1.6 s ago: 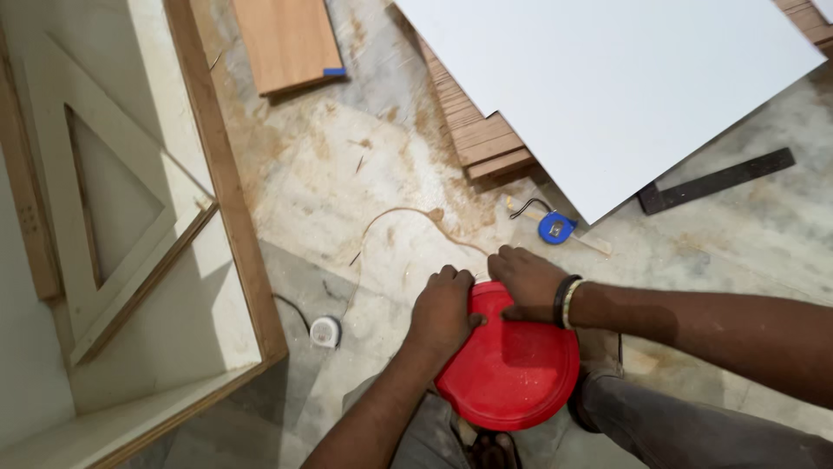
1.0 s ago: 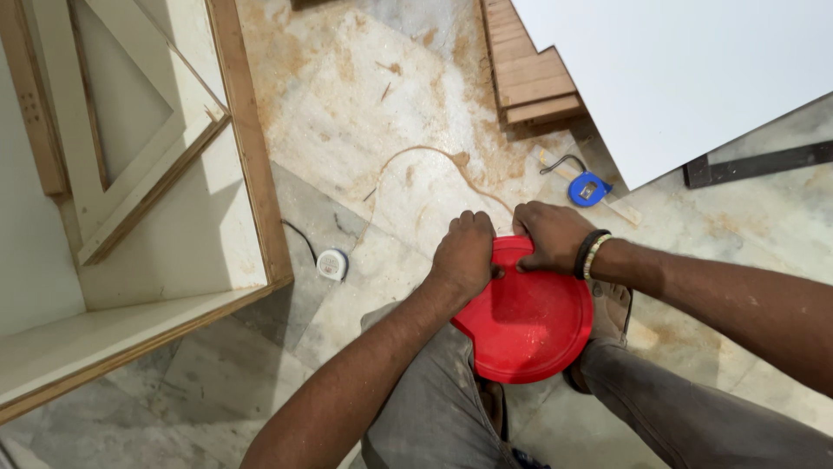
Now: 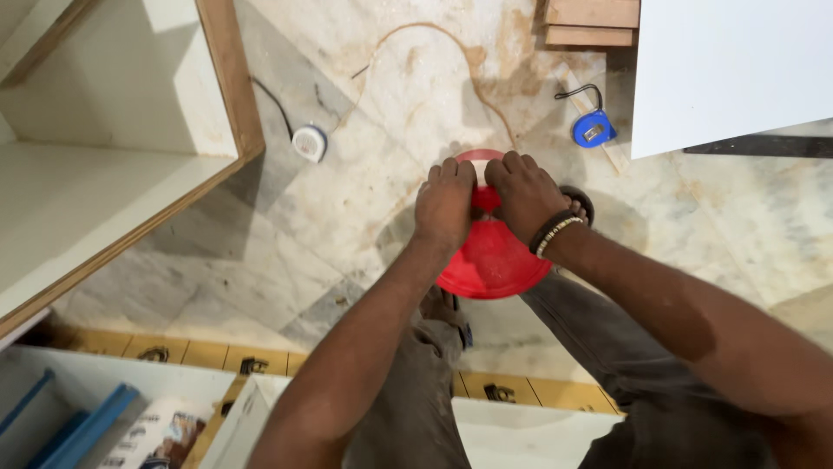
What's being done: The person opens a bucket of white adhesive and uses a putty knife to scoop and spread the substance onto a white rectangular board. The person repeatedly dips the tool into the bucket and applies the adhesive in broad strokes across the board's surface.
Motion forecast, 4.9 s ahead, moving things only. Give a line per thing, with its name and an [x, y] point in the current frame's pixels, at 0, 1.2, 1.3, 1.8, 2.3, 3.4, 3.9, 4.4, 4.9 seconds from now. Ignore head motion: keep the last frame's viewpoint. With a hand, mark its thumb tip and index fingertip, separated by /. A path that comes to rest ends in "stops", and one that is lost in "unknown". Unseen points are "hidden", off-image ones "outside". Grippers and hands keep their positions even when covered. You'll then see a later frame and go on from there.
red bucket lid: [489, 245] [478, 254] [480, 256] [485, 254] [493, 269] [490, 295] [484, 333] [480, 369] outside
white adhesive bucket: [479, 169] [446, 180] [448, 183] [464, 186] [460, 196] [502, 210] [480, 212] [469, 204] [469, 204]
left hand: [478, 210]/[467, 178] [544, 175]/[495, 182] [553, 186]/[518, 180] [525, 212]/[531, 189] [542, 195]/[538, 176] [574, 150]/[566, 146] [541, 144]/[512, 139] [376, 238]/[363, 255] [493, 330]/[490, 326]
right hand: [497, 212]/[494, 182] [490, 228]/[500, 206] [502, 220]/[514, 197] [508, 238]/[522, 210] [523, 253]/[520, 229] [510, 302]/[509, 294] [516, 369]/[517, 367] [513, 417]/[511, 412] outside

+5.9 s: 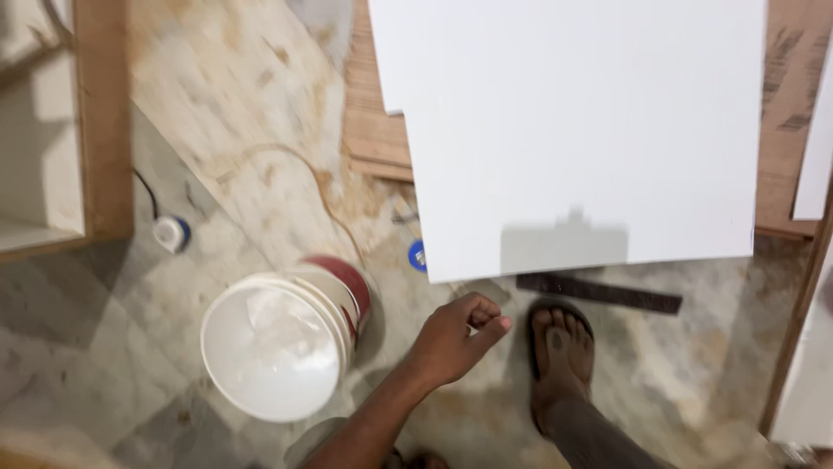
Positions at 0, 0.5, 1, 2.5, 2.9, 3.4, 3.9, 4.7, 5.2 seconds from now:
clear plastic liner bag: [273, 349] [273, 349] [296, 346] [255, 373] [245, 462] [265, 418] [249, 337] [271, 331] [261, 343]
left hand: [512, 321]/[496, 322] [365, 269]/[362, 272] [315, 308]/[306, 313] [243, 335]/[256, 326] [248, 362]/[253, 355] [240, 339]/[260, 335] [209, 306]/[226, 290] [259, 292]/[279, 294] [239, 288]/[268, 298]

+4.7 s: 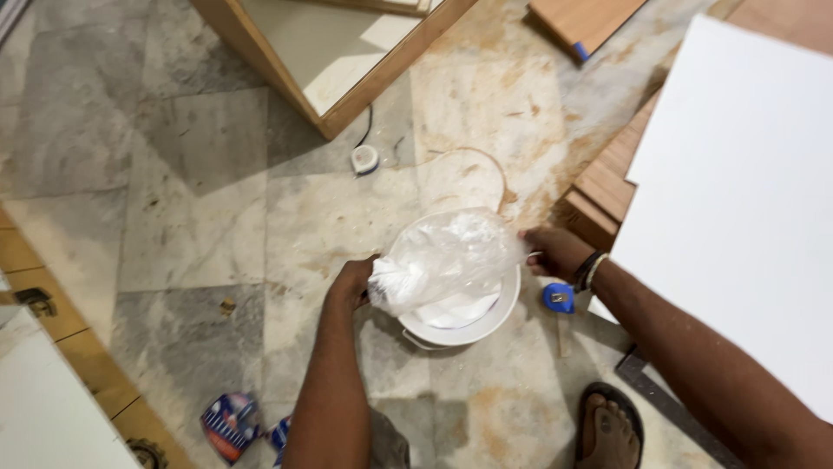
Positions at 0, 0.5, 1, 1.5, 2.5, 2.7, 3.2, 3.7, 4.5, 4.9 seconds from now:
clear plastic liner bag: [445, 263] [449, 260] [456, 261] [455, 266] [460, 272] [459, 276] [677, 134] stops
left hand: [378, 255]/[386, 270] [382, 236]/[388, 263] [401, 291]/[397, 291] [400, 306]/[392, 309] [412, 331]/[408, 325] [406, 329]/[408, 321] [364, 252]/[366, 253] [464, 175]/[484, 195] unknown
right hand: [525, 236]/[522, 240] [528, 237]/[528, 251] [539, 253]/[544, 263] [530, 273]/[528, 286] [512, 308]/[516, 317] [517, 304]/[519, 309] [546, 243]/[549, 226] [588, 97]/[545, 104] unknown

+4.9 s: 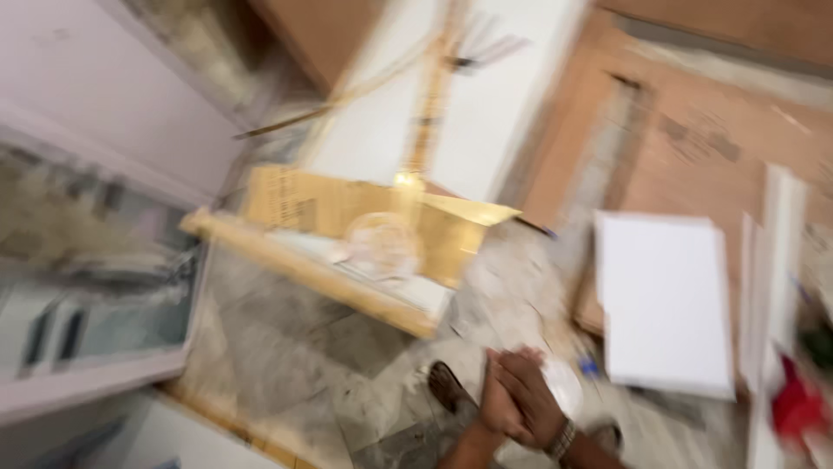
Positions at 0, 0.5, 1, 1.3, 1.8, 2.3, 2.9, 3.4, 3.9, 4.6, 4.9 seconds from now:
long white laminate spreader strip: [747, 280] [747, 280] [747, 280] [747, 280] [807, 281] [826, 299] [761, 427] [709, 459] [649, 410] outside outside
left hand: [485, 344]/[530, 339] [551, 307]/[575, 317] [709, 392]/[698, 404] [696, 382]/[687, 392] [658, 405]/[650, 417] [772, 335]/[761, 348] [759, 430]/[745, 432] [718, 435]/[705, 437] [673, 402]/[668, 408] [779, 403]/[777, 409] outside
right hand: [505, 421]/[496, 364] [645, 363]/[647, 352] outside [798, 304]/[800, 316] [798, 322]/[788, 335] [806, 388]/[814, 389] [772, 441]/[767, 439] [732, 468]/[707, 457] [755, 442]/[753, 445] outside outside

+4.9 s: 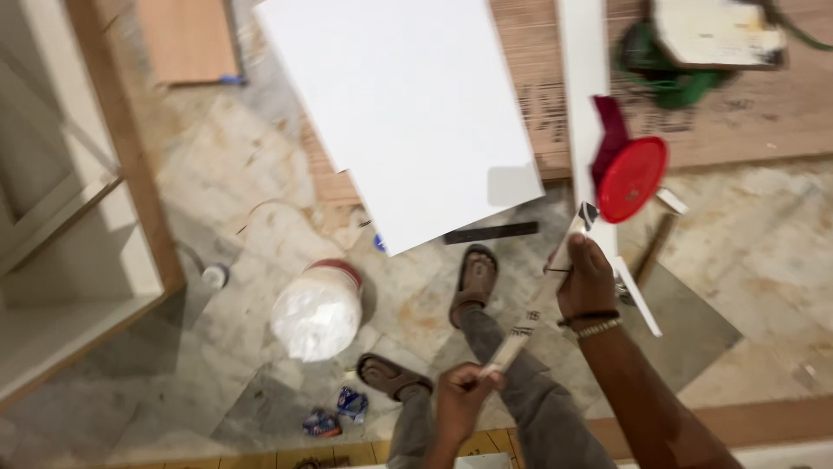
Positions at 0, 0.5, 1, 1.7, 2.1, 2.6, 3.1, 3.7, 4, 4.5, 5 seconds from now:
long white laminate spreader strip: [540, 302] [443, 266] [373, 298] [360, 344] [375, 335] [385, 328] [371, 344] [370, 343] [381, 341] [371, 340] [456, 207]
left hand: [492, 363]/[493, 376] [504, 382]/[505, 386] [463, 335]/[457, 332] [483, 316]/[480, 303] [486, 320]/[471, 315] [486, 319]/[478, 311] [479, 329]/[467, 321] [465, 327]/[451, 321] [468, 326]/[453, 323] [471, 324]/[453, 320] [459, 307]/[446, 291]
right hand: [566, 245]/[556, 255] [468, 276]/[465, 259] [378, 288]/[381, 284] [390, 295]/[376, 287] [395, 294]/[392, 292] [399, 289]/[414, 307] [393, 302]/[384, 293] [384, 297]/[396, 298] [384, 295]/[392, 307] [395, 303]/[398, 299] [477, 181]/[483, 161]

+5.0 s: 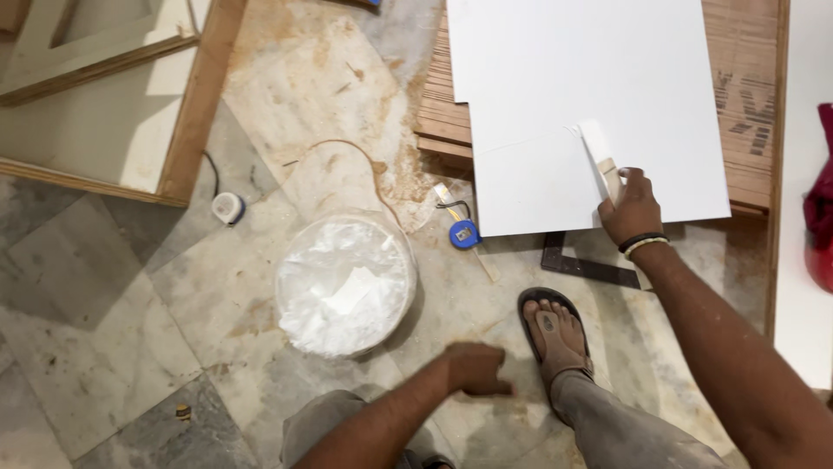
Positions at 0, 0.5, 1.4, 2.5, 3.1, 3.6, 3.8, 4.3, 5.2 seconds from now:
long white laminate spreader strip: [604, 167] [571, 176] [532, 175] [413, 246] [437, 267] [446, 290] [453, 292] [420, 270] [434, 297]
left hand: [513, 387]/[493, 359] [494, 254]/[465, 236] [501, 291]/[487, 272] [527, 371]/[502, 352] [521, 390]/[491, 386] [518, 392]/[491, 386] [493, 397]/[468, 405] [225, 294]/[244, 294] [246, 274]/[260, 277]
right hand: [604, 200]/[625, 170] [580, 204]/[577, 193] [557, 198]/[536, 183] [407, 246]/[405, 241] [470, 286]/[458, 263] [454, 271]/[440, 311] [457, 284]/[451, 316] [454, 267]/[433, 256] [450, 293]/[432, 318]

